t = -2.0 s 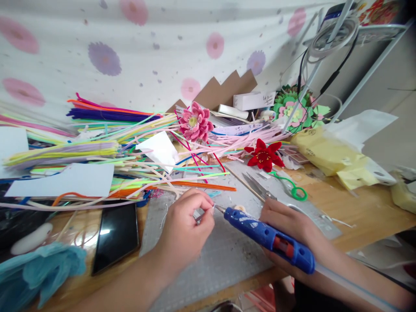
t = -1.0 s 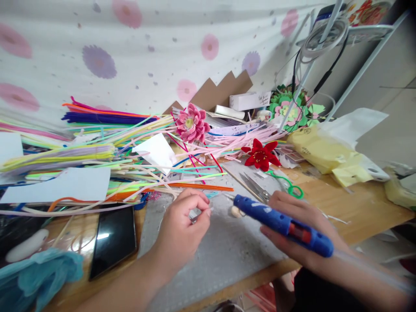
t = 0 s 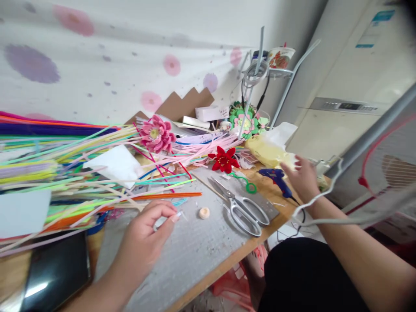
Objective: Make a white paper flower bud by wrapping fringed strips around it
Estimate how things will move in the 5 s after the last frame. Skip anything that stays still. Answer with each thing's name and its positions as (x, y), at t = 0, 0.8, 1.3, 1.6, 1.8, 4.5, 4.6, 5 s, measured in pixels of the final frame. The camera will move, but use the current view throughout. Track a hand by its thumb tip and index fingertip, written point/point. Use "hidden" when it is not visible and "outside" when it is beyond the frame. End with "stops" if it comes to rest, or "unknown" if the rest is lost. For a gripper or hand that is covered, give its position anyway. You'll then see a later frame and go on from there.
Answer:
large silver scissors: (237, 204) (237, 204) (237, 204) (237, 204) (237, 204) (207, 248) stops
small white paper flower bud: (177, 215) (180, 216) (179, 217) (179, 217) (179, 217) (163, 206) stops
left hand: (176, 214)/(175, 221) (175, 217)/(177, 225) (175, 217)/(179, 226) (175, 216)/(179, 225) (175, 216)/(178, 225) (166, 207)/(162, 215) stops

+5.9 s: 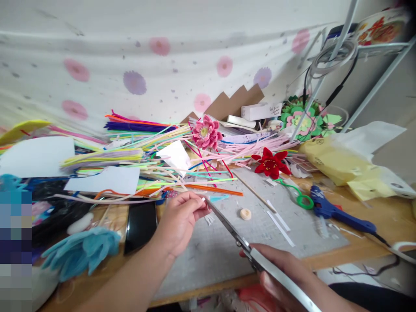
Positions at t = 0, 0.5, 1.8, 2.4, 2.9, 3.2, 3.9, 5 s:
large silver scissors: (250, 251) (246, 235) (282, 208) (285, 205) stops
small white paper flower bud: (203, 199) (175, 213) (185, 211) (210, 205) (214, 212) (219, 216) (219, 217) (203, 198)
thin white fringed paper strip: (209, 219) (209, 219) (209, 219) (212, 212) (220, 216) (224, 218) (222, 219) (208, 212)
left hand: (204, 199)/(200, 206) (180, 213)/(176, 219) (185, 214)/(184, 220) (209, 205)/(207, 210) (212, 211)/(212, 218) (217, 215)/(219, 222) (217, 217)/(221, 223) (204, 198)/(204, 199)
right hand: (260, 278)/(238, 261) (243, 253)/(236, 239) (277, 206)/(275, 198) (218, 213)/(218, 215) (231, 210)/(227, 217) (231, 211)/(227, 217) (225, 214)/(221, 216) (229, 214)/(227, 215)

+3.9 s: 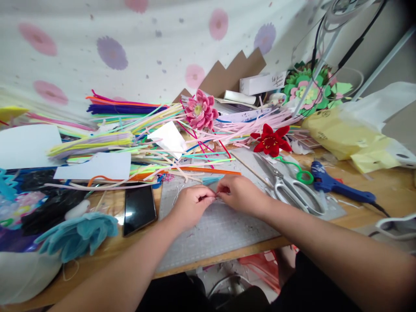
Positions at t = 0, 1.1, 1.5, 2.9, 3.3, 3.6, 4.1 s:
blue hot glue gun: (333, 185) (333, 185) (333, 185) (329, 179) (360, 148) (286, 176) (274, 183)
small white paper flower bud: (215, 197) (197, 179) (203, 181) (232, 178) (226, 175) (223, 174) (222, 174)
thin white fringed paper strip: (218, 198) (202, 193) (203, 190) (233, 186) (225, 181) (224, 178) (223, 178)
left hand: (213, 197)/(218, 203) (199, 180)/(199, 180) (204, 180)/(203, 181) (236, 178)/(233, 184) (227, 176)/(227, 183) (223, 175)/(224, 181) (223, 176)/(225, 180)
right hand: (221, 194)/(218, 196) (225, 194)/(223, 195) (213, 202)/(207, 200) (349, 189)/(340, 182) (330, 166)/(326, 157) (270, 194)/(265, 194) (261, 199)/(263, 200)

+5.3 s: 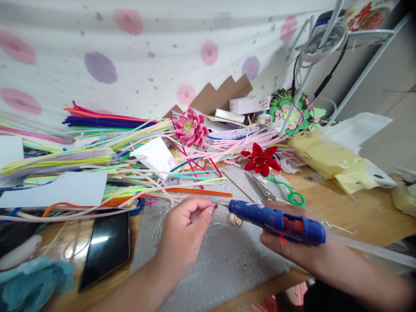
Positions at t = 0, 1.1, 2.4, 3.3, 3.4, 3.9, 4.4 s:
blue hot glue gun: (276, 222) (345, 184) (349, 197) stops
small white paper flower bud: (214, 204) (217, 202) (219, 207) (220, 211) (220, 211) (222, 214) (223, 214)
thin white fringed paper strip: (215, 208) (217, 211) (222, 219) stops
left hand: (214, 206)/(218, 209) (224, 205)/(220, 207) (224, 209)/(223, 210) (222, 210)/(225, 216) (221, 210)/(224, 218) (221, 213)/(224, 222) (222, 215)/(224, 224)
right hand: (258, 231)/(272, 241) (356, 185)/(363, 195) (263, 209)/(254, 207) (227, 213)/(229, 215) (227, 214)/(227, 217) (227, 216)/(226, 220) (228, 222)/(225, 217)

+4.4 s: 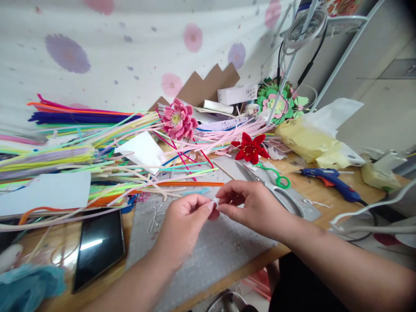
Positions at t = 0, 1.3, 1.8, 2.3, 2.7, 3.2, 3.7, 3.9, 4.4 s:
small white paper flower bud: (215, 202) (219, 209) (216, 203) (211, 198) (210, 196) (211, 200) (216, 203) (217, 205) (218, 209)
thin white fringed paper strip: (217, 206) (222, 218) (219, 212) (216, 208) (214, 206) (214, 206) (218, 209) (219, 209) (220, 215)
left hand: (214, 202)/(216, 211) (219, 210)/(219, 222) (215, 206)/(217, 215) (212, 202)/(213, 210) (212, 200)/(212, 209) (213, 200)/(214, 210) (216, 203)/(217, 213) (217, 203)/(217, 214) (219, 209)/(218, 221)
right hand: (221, 208)/(217, 204) (222, 198)/(223, 214) (239, 172)/(244, 183) (271, 147)/(278, 152) (285, 147)/(290, 144) (213, 202)/(216, 204) (223, 207)/(221, 209) (221, 208)/(221, 208) (220, 208)/(223, 212)

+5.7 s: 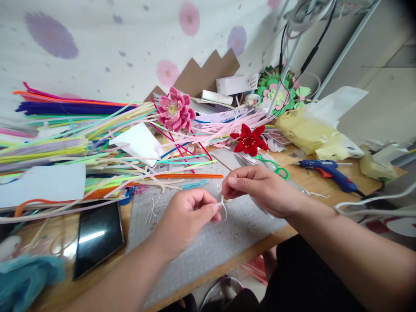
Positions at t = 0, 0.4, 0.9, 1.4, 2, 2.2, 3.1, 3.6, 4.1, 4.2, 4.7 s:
small white paper flower bud: (220, 203) (219, 200) (215, 197) (214, 196) (216, 199) (215, 200) (217, 202) (218, 204) (217, 203) (215, 199) (215, 195)
thin white fringed paper strip: (225, 211) (222, 208) (218, 204) (216, 200) (226, 210) (227, 209) (226, 219) (225, 217) (223, 216) (223, 212) (223, 205)
left hand: (219, 205)/(219, 217) (218, 203)/(218, 213) (214, 198)/(215, 208) (214, 196)/(213, 206) (215, 201)/(215, 210) (215, 202)/(216, 211) (217, 202)/(218, 209) (216, 205)/(219, 209) (218, 204)/(217, 211) (215, 199)/(214, 209) (217, 196)/(217, 207)
right hand: (225, 182)/(227, 197) (227, 181)/(228, 187) (233, 177)/(234, 180) (215, 199)/(218, 191) (222, 201)/(221, 188) (224, 201)/(224, 188) (221, 219)/(219, 206) (221, 215)/(218, 195) (219, 212)/(219, 196) (220, 213)/(219, 193) (239, 183)/(238, 186)

